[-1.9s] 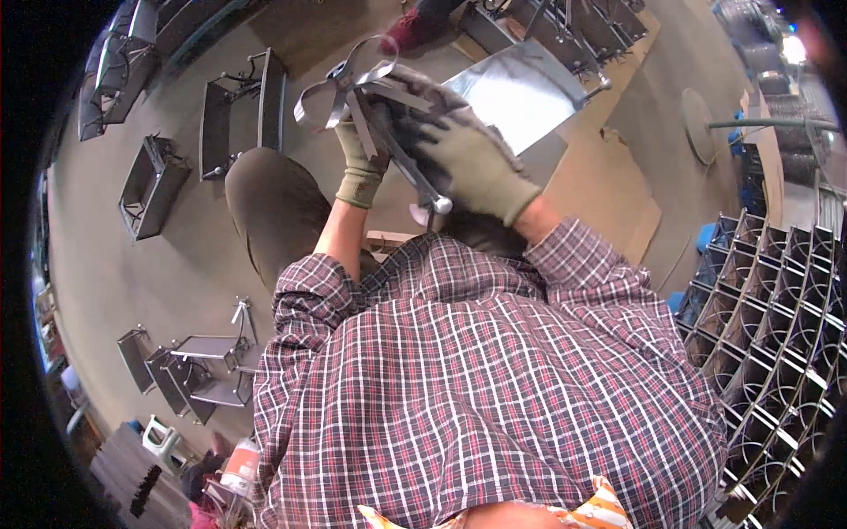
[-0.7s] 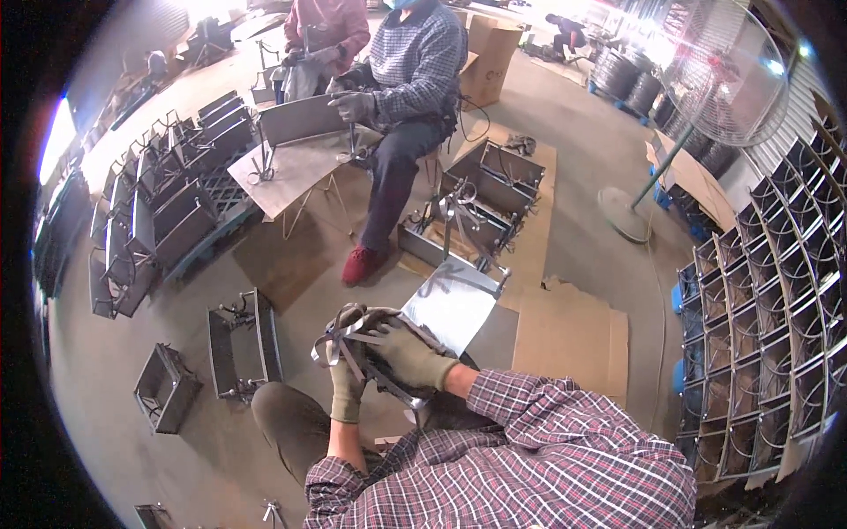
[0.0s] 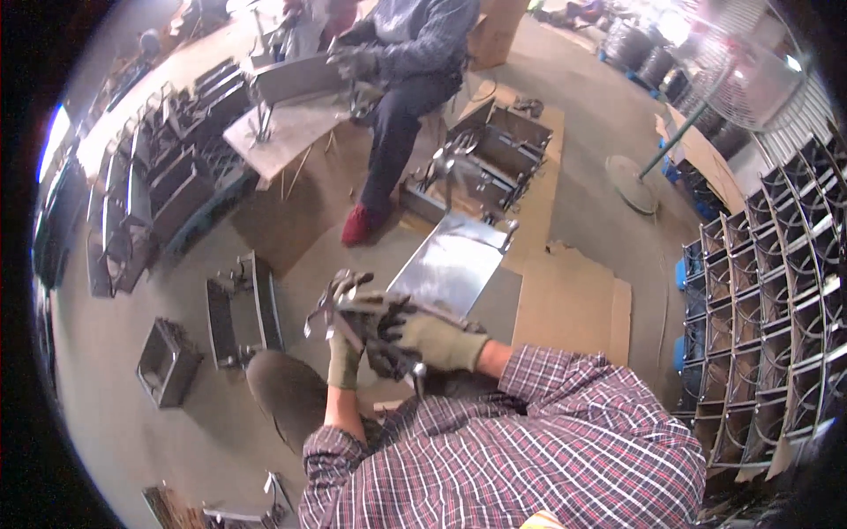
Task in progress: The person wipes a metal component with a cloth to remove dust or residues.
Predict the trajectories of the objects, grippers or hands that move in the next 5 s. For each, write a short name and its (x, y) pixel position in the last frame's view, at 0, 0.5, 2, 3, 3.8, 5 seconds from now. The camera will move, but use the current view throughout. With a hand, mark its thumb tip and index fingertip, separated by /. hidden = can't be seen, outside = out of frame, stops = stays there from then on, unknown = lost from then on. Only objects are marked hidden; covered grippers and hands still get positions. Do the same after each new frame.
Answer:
shiny metal shelf with bow-shaped ends: (439, 280) (425, 273) (428, 287) (419, 292) (441, 263) (425, 270)
grey wiping cloth: (394, 337) (419, 309) (434, 328) (437, 232) (421, 295) (482, 266)
left hand: (326, 286)/(353, 272) (364, 290)/(373, 279) (368, 295)/(374, 298) (373, 295)/(376, 298) (367, 303)/(371, 301) (351, 297)/(360, 300)
right hand: (406, 352)/(387, 344) (452, 330)/(433, 328) (462, 346)/(448, 339) (439, 238)/(425, 223) (438, 321)/(415, 312) (472, 242)/(468, 249)

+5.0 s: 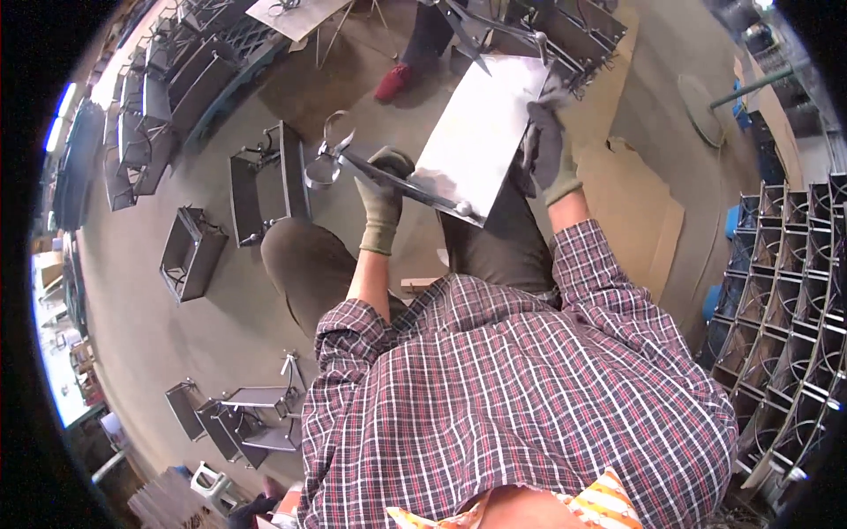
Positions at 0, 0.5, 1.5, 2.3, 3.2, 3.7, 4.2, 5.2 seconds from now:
shiny metal shelf with bow-shaped ends: (474, 135) (481, 136) (492, 144) (469, 145) (466, 167) (402, 255) stops
grey wiping cloth: (540, 139) (533, 179) (534, 241) (594, 116) (557, 138) (553, 259) (605, 220) (535, 253)
left hand: (384, 160)/(395, 164) (402, 159)/(406, 165) (430, 165)/(433, 173) (407, 181)/(416, 175) (372, 162)/(379, 161) (283, 211)/(308, 204) (222, 354)/(211, 341) (490, 240)/(491, 216)
right hand: (532, 110)/(526, 117) (517, 150)/(520, 159) (543, 203)/(520, 205) (627, 110)/(618, 93) (562, 122)/(559, 109) (560, 196)/(555, 178) (633, 200)/(611, 184) (561, 202)/(546, 192)

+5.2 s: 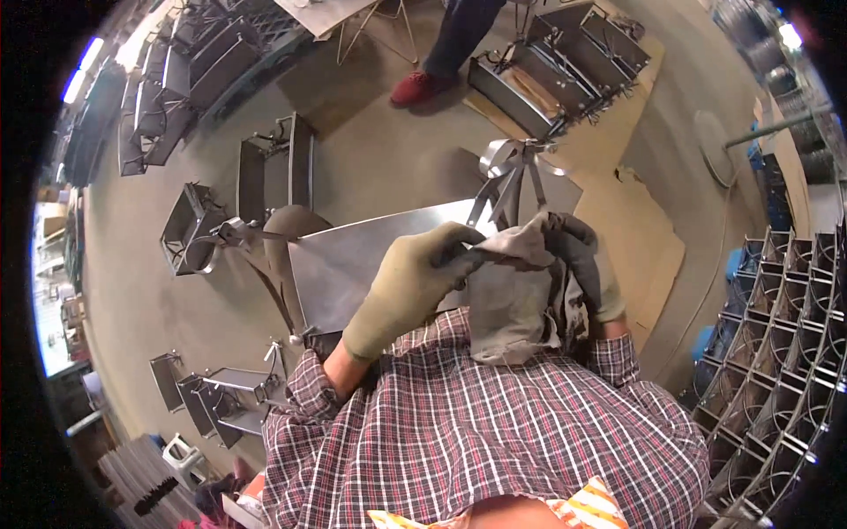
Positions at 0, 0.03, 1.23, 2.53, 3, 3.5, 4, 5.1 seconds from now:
shiny metal shelf with bow-shaped ends: (390, 258) (390, 258) (388, 265) (383, 275) (380, 278) (381, 273) (391, 281) (409, 274)
grey wiping cloth: (519, 284) (518, 286) (511, 238) (517, 239) (511, 237) (504, 240) (518, 246) (516, 227)
left hand: (473, 267)/(478, 242) (470, 265)/(474, 245) (479, 168)/(480, 158) (499, 162)/(500, 161) (493, 162)/(495, 165) (496, 159)/(495, 164) (512, 172)/(500, 172) (474, 144)/(482, 160)
right hand: (555, 235)/(541, 222) (553, 233)/(538, 222) (556, 160)/(543, 145) (556, 157)/(542, 148) (564, 153)/(546, 142) (549, 150)/(531, 144) (554, 162)/(533, 152) (545, 153)/(524, 138)

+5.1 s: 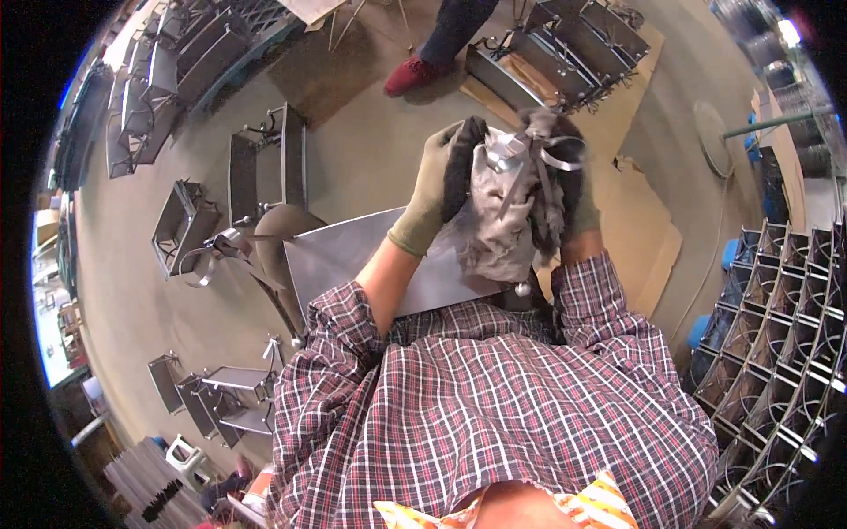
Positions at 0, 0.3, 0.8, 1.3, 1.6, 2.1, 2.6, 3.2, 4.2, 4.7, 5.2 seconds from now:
shiny metal shelf with bow-shaped ends: (404, 262) (391, 261) (396, 256) (395, 255) (387, 249) (390, 254) (393, 256) (389, 265) (397, 250) (389, 262) (384, 262)
grey wiping cloth: (510, 212) (503, 239) (526, 292) (508, 273) (518, 269) (513, 264) (621, 218) (513, 217) (520, 188) (531, 196) (528, 211)
left hand: (467, 130)/(475, 146) (491, 186)/(491, 179) (482, 256)/(486, 231) (481, 181)/(478, 161) (481, 174)/(483, 158) (487, 182)/(493, 168) (489, 175)/(488, 163) (484, 219)/(488, 184) (502, 159)/(498, 146) (511, 161)/(509, 138) (497, 195)/(485, 164)
right hand: (537, 138)/(516, 123) (519, 167)/(506, 158) (562, 269)/(555, 260) (519, 258)/(520, 233) (508, 228)/(483, 222) (508, 251)/(510, 247) (647, 209)/(632, 194) (511, 193)/(497, 192) (536, 149)/(525, 138) (540, 150)/(519, 140) (527, 184)/(509, 175)

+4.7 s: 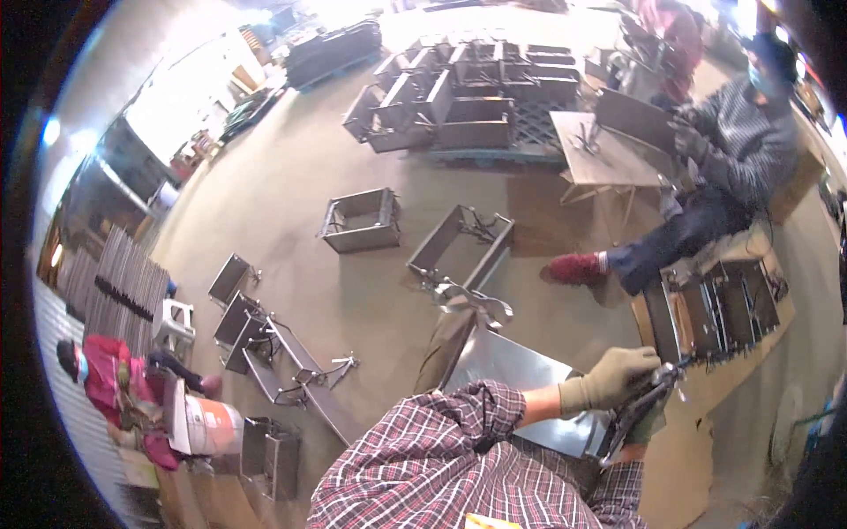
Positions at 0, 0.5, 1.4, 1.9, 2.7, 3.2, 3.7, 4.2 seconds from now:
shiny metal shelf with bow-shaped ends: (527, 394) (520, 391) (534, 402) (535, 408) (549, 395) (539, 401) (552, 378) (533, 401)
grey wiping cloth: (635, 413) (630, 422) (622, 399) (627, 403) (633, 402) (633, 412) (657, 391) (635, 411)
left hand: (649, 382)/(658, 366) (625, 399)/(632, 374) (604, 387)/(619, 373) (613, 381)/(621, 372) (638, 373)/(644, 363) (648, 368)/(645, 366) (669, 353)/(671, 348) (656, 379)/(662, 372)
right hand: (664, 383)/(655, 367) (643, 402)/(635, 389) (624, 404)/(622, 384) (633, 397)/(640, 382) (663, 377)/(663, 366) (667, 391)/(664, 376) (682, 379)/(678, 371) (671, 393)/(662, 382)

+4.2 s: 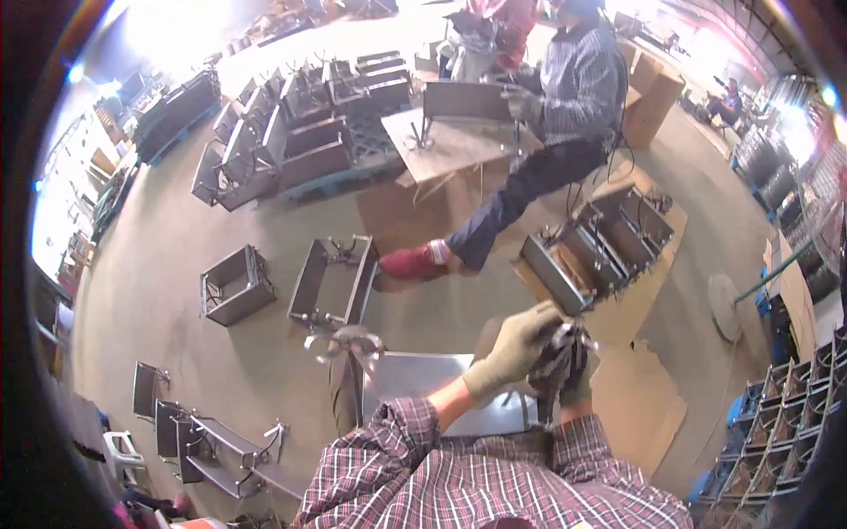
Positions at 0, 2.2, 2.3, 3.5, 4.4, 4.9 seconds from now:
grey wiping cloth: (556, 364) (562, 340) (558, 340) (547, 351) (533, 355) (553, 345)
left hand: (557, 330)/(560, 323) (509, 292)/(516, 292) (507, 292)/(517, 293) (487, 292)/(498, 293) stops
right hand: (585, 335)/(571, 329) (605, 314)/(581, 303) (596, 321)/(581, 308) (550, 342)/(538, 327) (563, 303)/(551, 304) (585, 315)/(560, 304)

